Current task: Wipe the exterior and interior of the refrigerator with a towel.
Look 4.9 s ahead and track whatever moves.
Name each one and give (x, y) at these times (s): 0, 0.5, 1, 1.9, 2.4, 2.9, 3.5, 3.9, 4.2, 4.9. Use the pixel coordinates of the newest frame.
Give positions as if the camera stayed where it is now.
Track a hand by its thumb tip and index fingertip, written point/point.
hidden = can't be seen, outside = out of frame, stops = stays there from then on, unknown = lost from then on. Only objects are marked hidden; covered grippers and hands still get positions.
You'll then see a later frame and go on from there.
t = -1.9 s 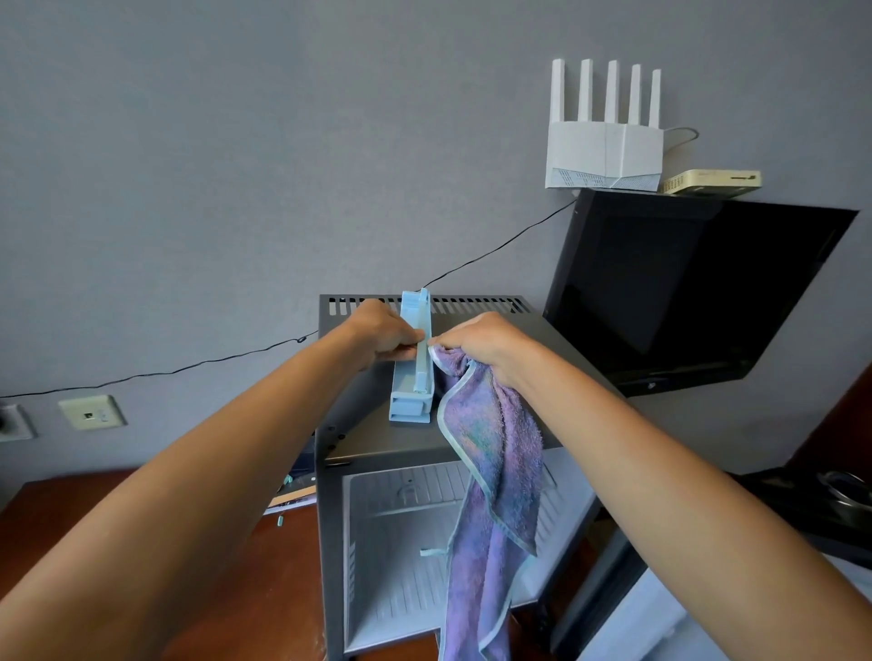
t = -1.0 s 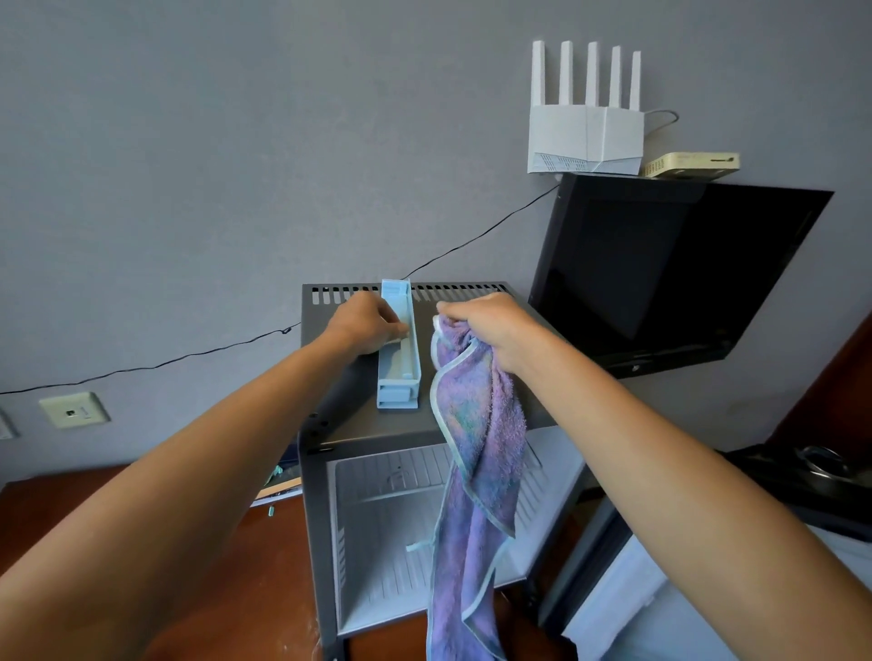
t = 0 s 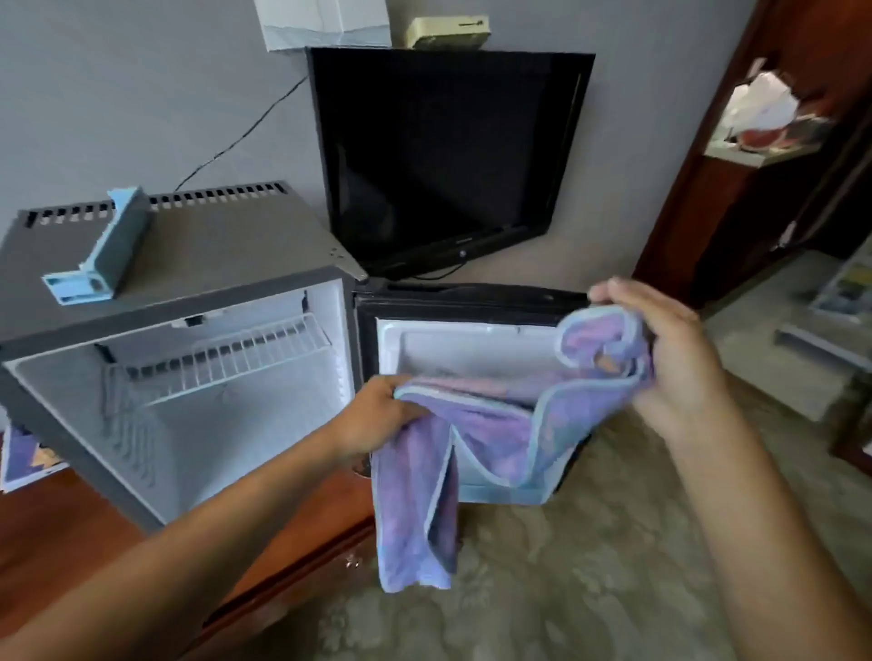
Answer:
purple towel: (484, 429) (532, 433) (540, 389) (492, 387) (419, 485) (431, 495) (451, 472) (479, 513) (525, 502) (489, 462)
mini fridge door: (477, 368) (477, 368) (484, 383) (491, 367) (493, 363) (506, 372) (507, 378) (502, 382) (501, 385) (499, 367)
left hand: (437, 409)/(443, 408) (539, 391)/(536, 357) (502, 293)/(491, 282) (502, 280)/(484, 280) (503, 277)/(486, 271) (504, 283)/(482, 278) (503, 287)/(484, 281) (503, 285)/(473, 289) (505, 288)/(476, 292) (503, 276)/(490, 271)
right hand: (595, 291)/(591, 303) (536, 419)/(561, 402) (521, 356)/(530, 363) (470, 378)/(482, 364) (428, 459)/(426, 451) (450, 482)/(440, 471) (432, 486)/(435, 479) (487, 475)/(501, 475) (508, 469)/(516, 463) (480, 494)/(505, 482)

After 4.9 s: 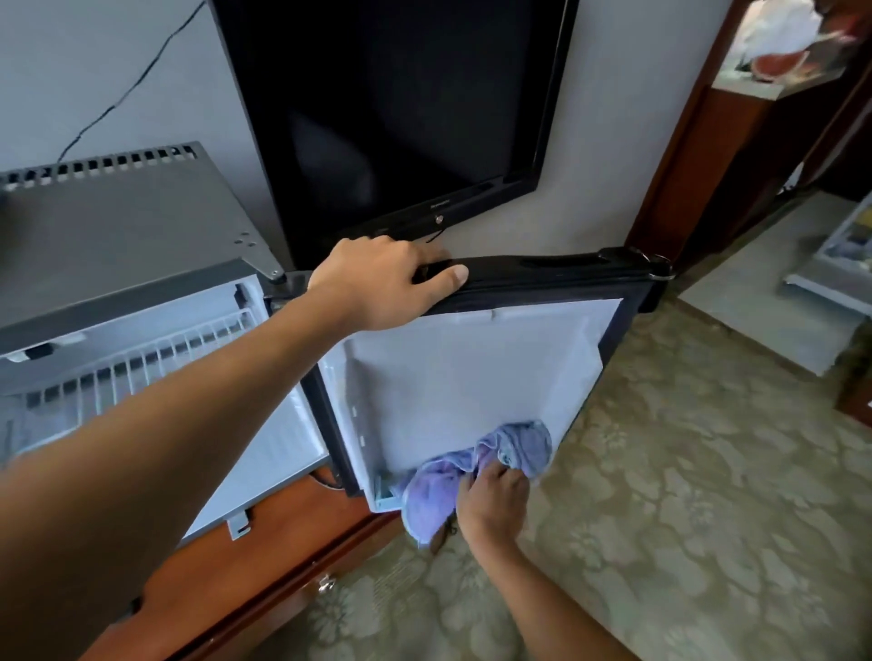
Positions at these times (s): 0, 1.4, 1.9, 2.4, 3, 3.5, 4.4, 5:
purple towel: (470, 470) (623, 344) (537, 477) (527, 540) (338, 542) (278, 354) (311, 375) (391, 541)
mini fridge door: (470, 375) (453, 401) (471, 389) (476, 405) (441, 411) (440, 421) (429, 399) (428, 392)
left hand: (465, 263)/(452, 253) (492, 257)/(457, 284) (491, 260)/(449, 296) (494, 275)/(462, 301) (319, 524)/(305, 466) (297, 342)/(244, 294) (330, 409)/(326, 375) (399, 523)/(415, 524)
right hand: (461, 507)/(488, 493) (630, 315)/(675, 295) (608, 469)/(637, 463) (562, 532)/(559, 531) (302, 477)/(309, 503) (313, 259)/(373, 282) (340, 263)/(382, 297) (345, 262)/(390, 301)

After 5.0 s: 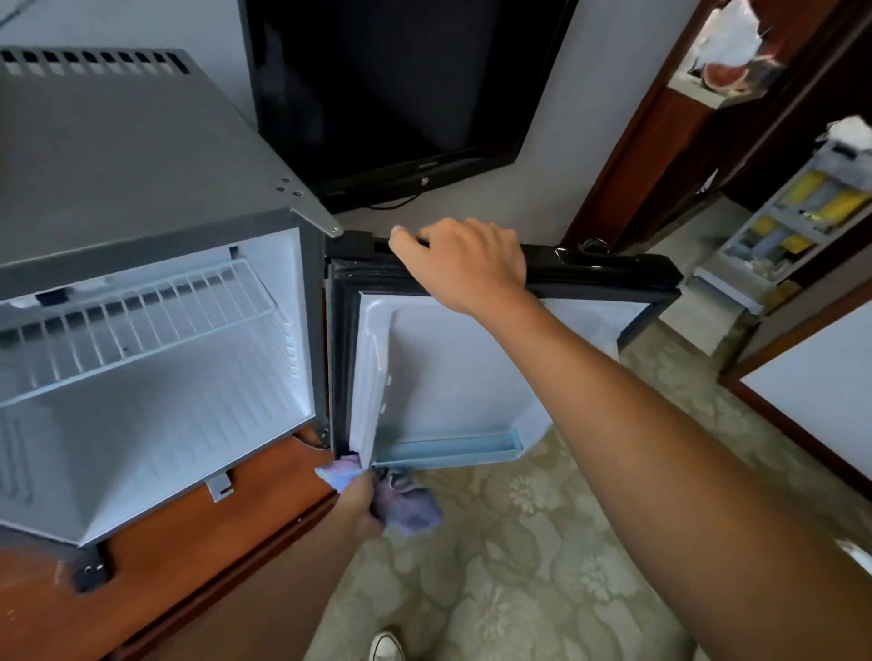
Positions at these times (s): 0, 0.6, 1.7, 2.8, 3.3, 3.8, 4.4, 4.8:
purple towel: (388, 497) (425, 431) (601, 313) (180, 648) (172, 531) (208, 403) (115, 423) (232, 427)
mini fridge door: (470, 361) (506, 354) (483, 356) (313, 390) stops
left hand: (394, 481)/(412, 482) (436, 472)/(400, 434) (443, 241)/(412, 263) (183, 650)/(151, 594) (66, 620)/(83, 550) (155, 494)/(131, 462) (157, 532)/(135, 489) (152, 592)/(165, 566)
right hand: (401, 225)/(435, 270) (545, 358)/(536, 350) (616, 345)/(650, 295) outside/(240, 535) (194, 508)/(173, 480) (240, 423)/(217, 381) (96, 432)/(122, 399) (232, 439)/(224, 411)

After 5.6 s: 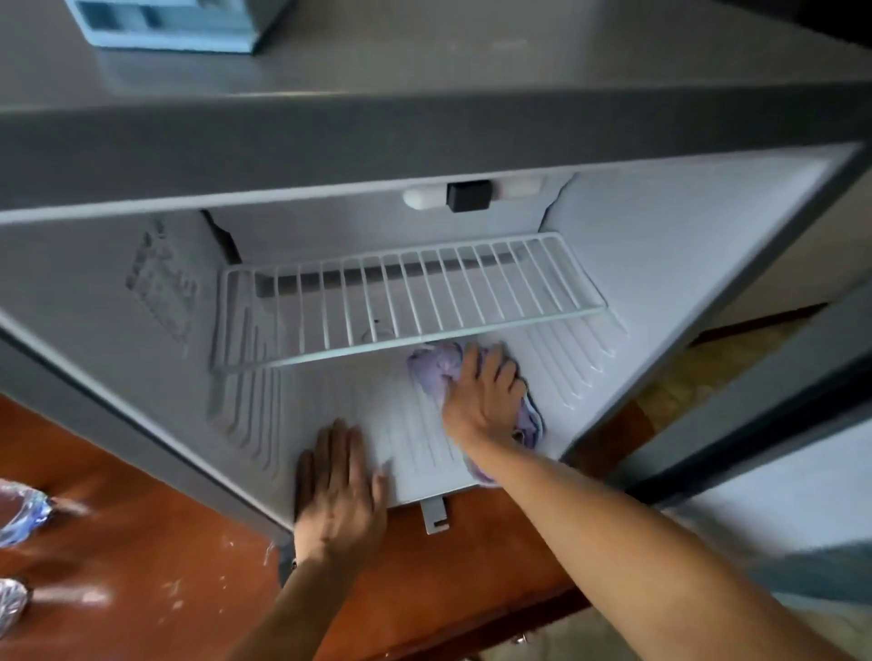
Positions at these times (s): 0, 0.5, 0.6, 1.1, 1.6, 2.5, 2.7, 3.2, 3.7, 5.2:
purple towel: (470, 395) (422, 473) (420, 504) (279, 498) (272, 535) (350, 470) (503, 314) (458, 323) (528, 309) (486, 436)
left hand: (379, 474)/(351, 442) (320, 542)/(345, 510) (204, 536)/(236, 487) outside outside (72, 13)/outside outside outside outside (390, 538)/(317, 415)
right hand: (449, 392)/(478, 358) (402, 502)/(407, 445) (403, 472)/(413, 453) (238, 354)/(251, 372) (247, 423)/(253, 428) (367, 477)/(376, 410) (409, 298)/(415, 232) (316, 322)/(329, 296) (388, 280)/(420, 256) (463, 367)/(520, 401)

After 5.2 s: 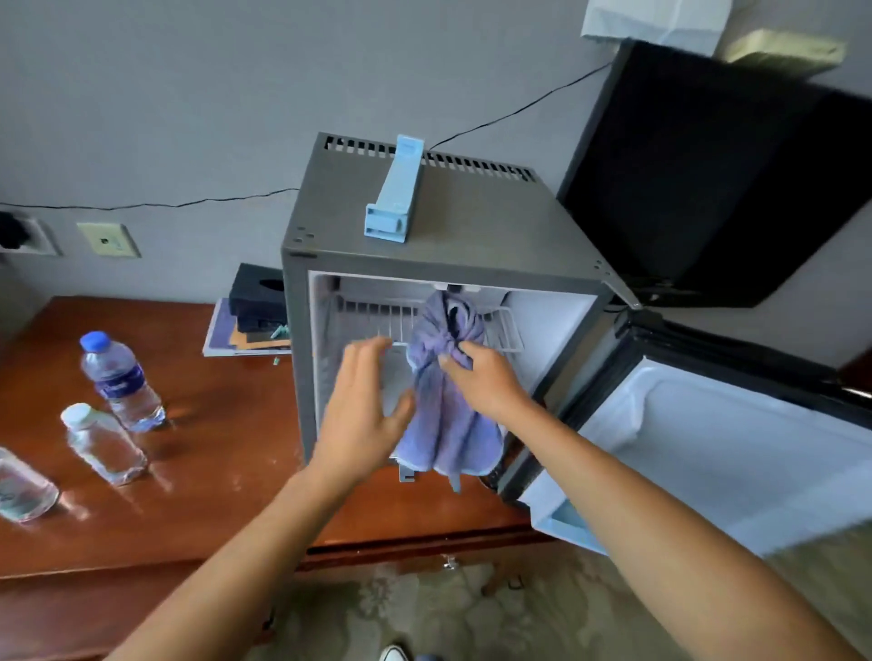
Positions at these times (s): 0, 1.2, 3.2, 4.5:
purple towel: (447, 388) (506, 347) (472, 445) (459, 252)
left hand: (407, 395)/(394, 346) (514, 371)/(526, 348) (484, 422)/(485, 402) (421, 347)/(418, 313)
right hand: (443, 356)/(465, 375) (541, 231)/(556, 216) (452, 497)/(477, 454) (449, 264)/(462, 253)

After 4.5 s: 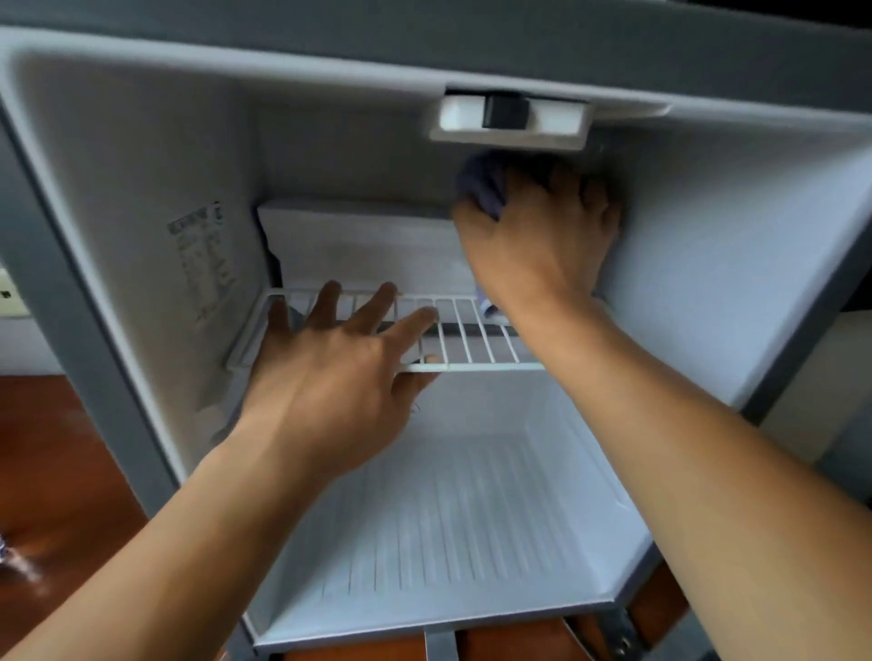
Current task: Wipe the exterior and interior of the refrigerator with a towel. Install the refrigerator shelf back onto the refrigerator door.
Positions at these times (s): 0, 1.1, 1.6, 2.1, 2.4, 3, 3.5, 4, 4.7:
purple towel: (493, 191) (290, 123) (476, 209) (313, 177) (688, 154) outside outside hidden hidden
left hand: (438, 372)/(429, 314) (389, 342)/(376, 301) (438, 357)/(436, 284) (383, 377)/(373, 345) (419, 375)/(422, 310) outside outside outside unknown
right hand: (478, 209)/(499, 200) (303, 157)/(325, 132) (544, 150)/(573, 156) (363, 177)/(326, 154) (656, 137)/(628, 171) unknown

